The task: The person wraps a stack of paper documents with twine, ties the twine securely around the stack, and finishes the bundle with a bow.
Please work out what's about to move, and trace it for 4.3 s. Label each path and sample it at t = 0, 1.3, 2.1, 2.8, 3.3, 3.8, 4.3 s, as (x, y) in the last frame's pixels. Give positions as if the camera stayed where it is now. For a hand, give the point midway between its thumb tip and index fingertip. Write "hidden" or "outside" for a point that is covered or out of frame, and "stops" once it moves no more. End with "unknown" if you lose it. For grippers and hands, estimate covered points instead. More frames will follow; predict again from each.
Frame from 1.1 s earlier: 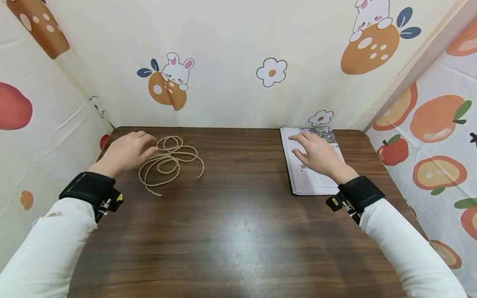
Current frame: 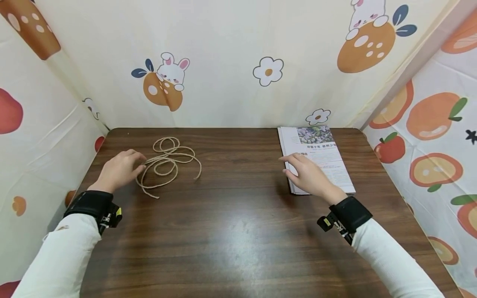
beige twine: (167, 161) (176, 168) (180, 169) (181, 171) stops
left hand: (141, 164) (166, 187) (194, 195) (210, 196) (220, 194) (219, 194) (213, 195)
right hand: (282, 165) (266, 185) (252, 195) (236, 193) (231, 189) (234, 194) (237, 194)

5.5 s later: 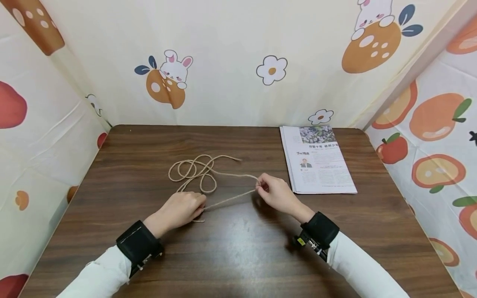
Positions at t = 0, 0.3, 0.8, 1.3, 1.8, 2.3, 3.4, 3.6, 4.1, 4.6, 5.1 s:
beige twine: (203, 173) (212, 176) (229, 186) (232, 195) (234, 192) (238, 192) (243, 201) stops
left hand: (200, 209) (196, 210) (188, 209) (180, 208) (167, 204) (159, 203) (138, 206) (131, 206) (121, 207) (125, 207) (145, 201)
right hand: (257, 189) (268, 185) (284, 181) (300, 181) (324, 179) (351, 181) (388, 196) (388, 199) (388, 201) (390, 207) (381, 202)

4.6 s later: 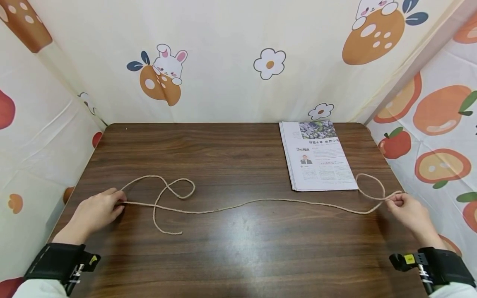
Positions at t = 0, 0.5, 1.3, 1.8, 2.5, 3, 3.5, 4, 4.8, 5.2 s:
beige twine: (242, 204) (244, 201) (243, 201) (241, 203) (239, 202) (237, 197) (239, 192) (238, 191) (229, 189) (229, 189)
left hand: (121, 208) (141, 202) (167, 205) (146, 203) (117, 198) (118, 192) (118, 187) (120, 188) (199, 170) (242, 164)
right hand: (393, 204) (384, 200) (351, 215) (355, 215) (348, 209) (346, 201) (344, 197) (342, 195) (344, 172) (346, 165)

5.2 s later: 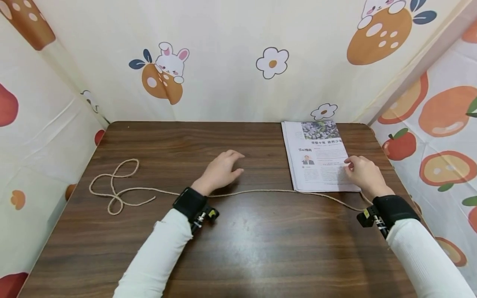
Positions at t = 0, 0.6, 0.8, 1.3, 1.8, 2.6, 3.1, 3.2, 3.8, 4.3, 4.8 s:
stack of printed papers: (320, 156) (320, 156) (320, 156) (320, 156) (320, 156) (320, 154) (322, 142) (318, 140) (300, 133) (270, 143) (261, 145)
left hand: (243, 164) (281, 162) (287, 163) (297, 164) (297, 165) (298, 166) (295, 166) (295, 164) (276, 157) (256, 164) (238, 167)
right hand: (349, 166) (349, 159) (351, 160) (352, 165) (351, 165) (348, 153) (351, 142) (351, 139) (332, 134) (298, 142) (288, 145)

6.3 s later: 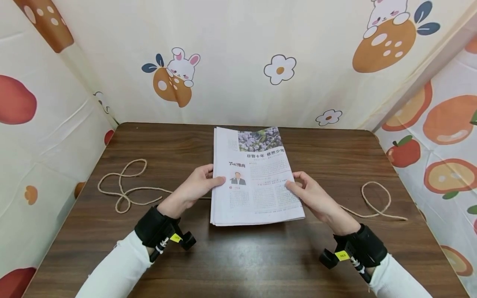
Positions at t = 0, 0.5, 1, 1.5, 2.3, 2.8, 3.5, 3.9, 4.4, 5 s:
beige twine: (162, 190) (162, 190) (162, 190) (162, 190) (162, 190) (162, 190) (162, 190) (162, 190) (204, 188) (209, 185)
stack of printed papers: (253, 176) (251, 193) (252, 197) stops
left hand: (225, 175) (225, 192) (227, 198) (224, 200) (212, 200) (202, 200) (164, 200) (151, 202) (147, 206) (175, 199)
right hand: (287, 182) (283, 200) (282, 207) (283, 207) (290, 209) (290, 208) (295, 206) (300, 207) stops

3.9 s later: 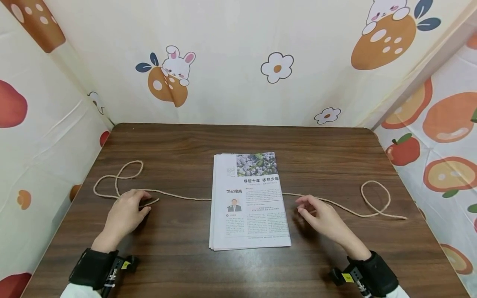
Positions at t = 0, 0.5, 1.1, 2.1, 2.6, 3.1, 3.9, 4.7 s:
beige twine: (198, 199) (196, 198) (198, 199) (198, 201) (199, 201) (254, 195) (251, 189) (248, 185)
left hand: (147, 205) (144, 209) (171, 202) (242, 206) (252, 209) (235, 205) (193, 208) (178, 209)
right hand: (299, 208) (302, 209) (298, 209) (252, 207) (257, 209) (284, 192) (338, 163) (353, 163)

